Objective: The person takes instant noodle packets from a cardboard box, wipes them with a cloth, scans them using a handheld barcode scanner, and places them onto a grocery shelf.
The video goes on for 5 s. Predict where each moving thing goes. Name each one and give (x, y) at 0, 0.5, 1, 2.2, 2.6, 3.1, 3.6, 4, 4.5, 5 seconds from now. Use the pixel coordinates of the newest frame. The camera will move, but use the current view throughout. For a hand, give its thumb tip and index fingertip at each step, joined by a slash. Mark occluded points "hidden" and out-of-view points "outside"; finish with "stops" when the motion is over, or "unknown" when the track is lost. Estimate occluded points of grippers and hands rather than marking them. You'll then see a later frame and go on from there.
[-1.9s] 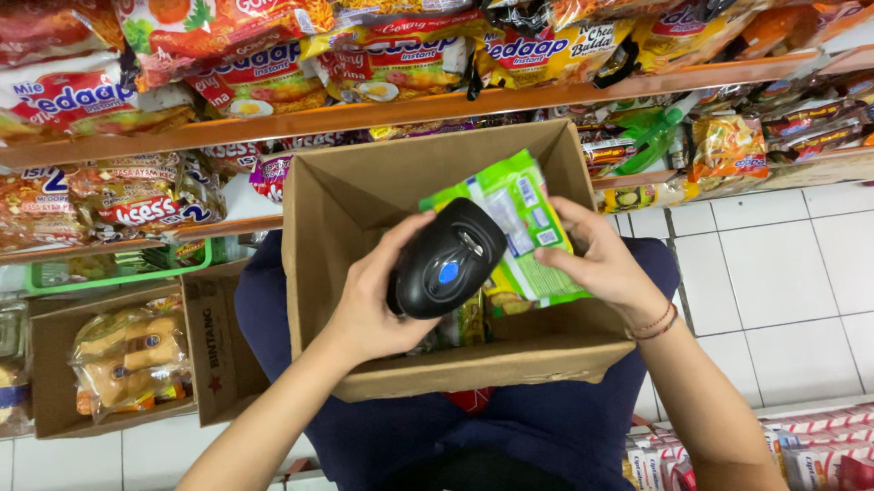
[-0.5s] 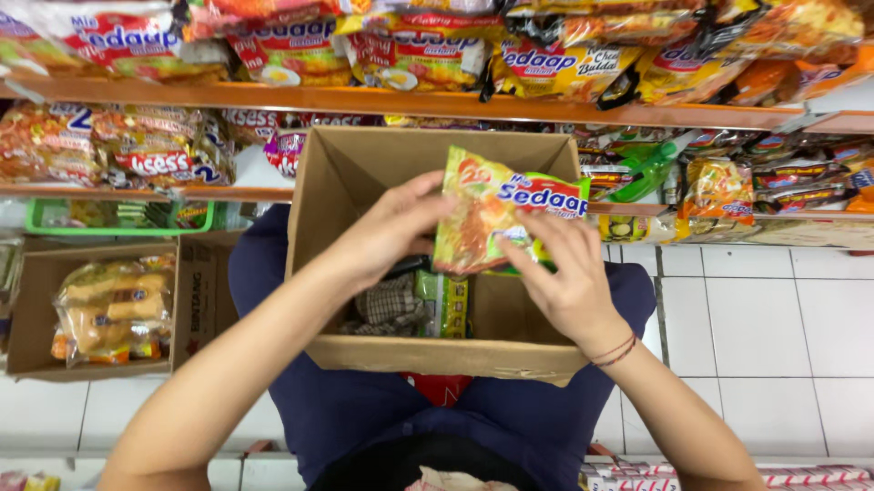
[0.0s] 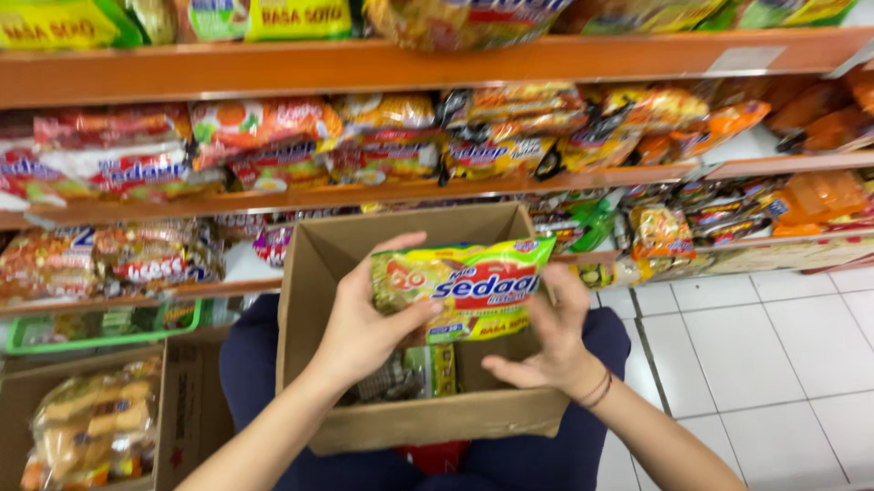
green Mie Sedaap noodle packet: (462, 291) (617, 193) outside outside outside outside outside outside outside outside
left hand: (439, 307)/(425, 242) (553, 259)/(512, 133) (803, 104)/(822, 41) outside outside outside outside (819, 32)/outside (797, 48)/outside (759, 100)/(786, 36)
right hand: (487, 351)/(525, 290) (642, 254)/(675, 188) outside outside outside outside outside (855, 13)/outside (838, 15)/outside (804, 43)/(835, 10)

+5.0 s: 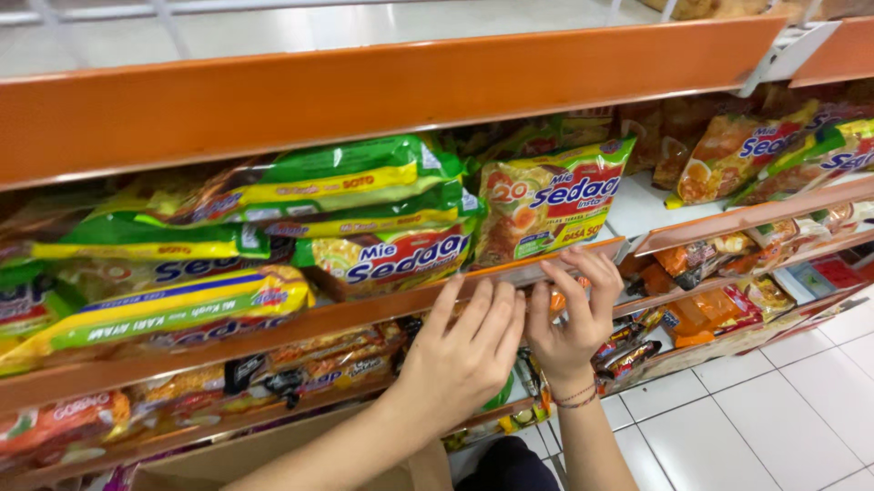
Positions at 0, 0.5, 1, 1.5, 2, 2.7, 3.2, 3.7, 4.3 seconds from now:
left hand: (505, 342)/(509, 292) outside/(343, 444) outside/(281, 489) outside outside outside/(242, 478) outside/(230, 483) outside outside/(258, 477)
right hand: (541, 280)/(546, 264) (394, 415)/(387, 400) outside/(273, 484) outside/(342, 486) outside/(317, 479) outside/(279, 477) outside/(307, 477) outside/(278, 479) (424, 467)/(413, 440)

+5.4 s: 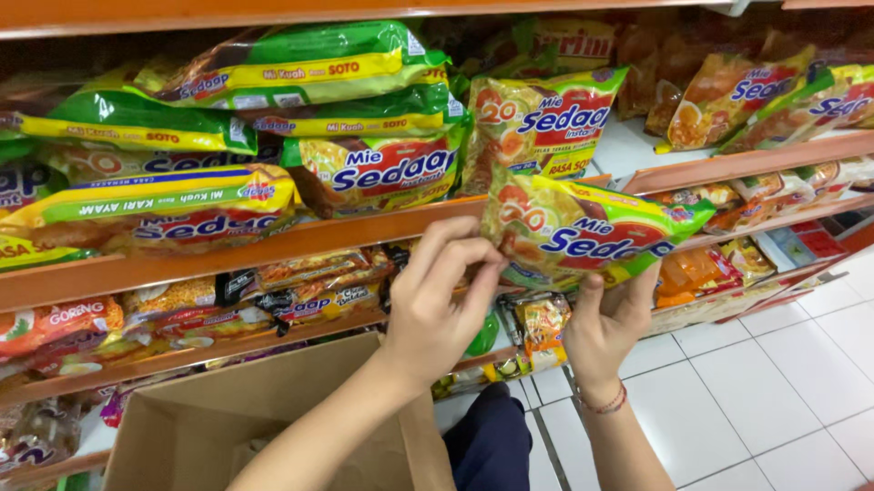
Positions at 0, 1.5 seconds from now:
green Mie Sedaap noodle packet: (587, 235) (563, 103)
left hand: (497, 265)/(491, 253) (510, 214)/(519, 164)
right hand: (592, 267)/(648, 229) (554, 171)/(607, 101)

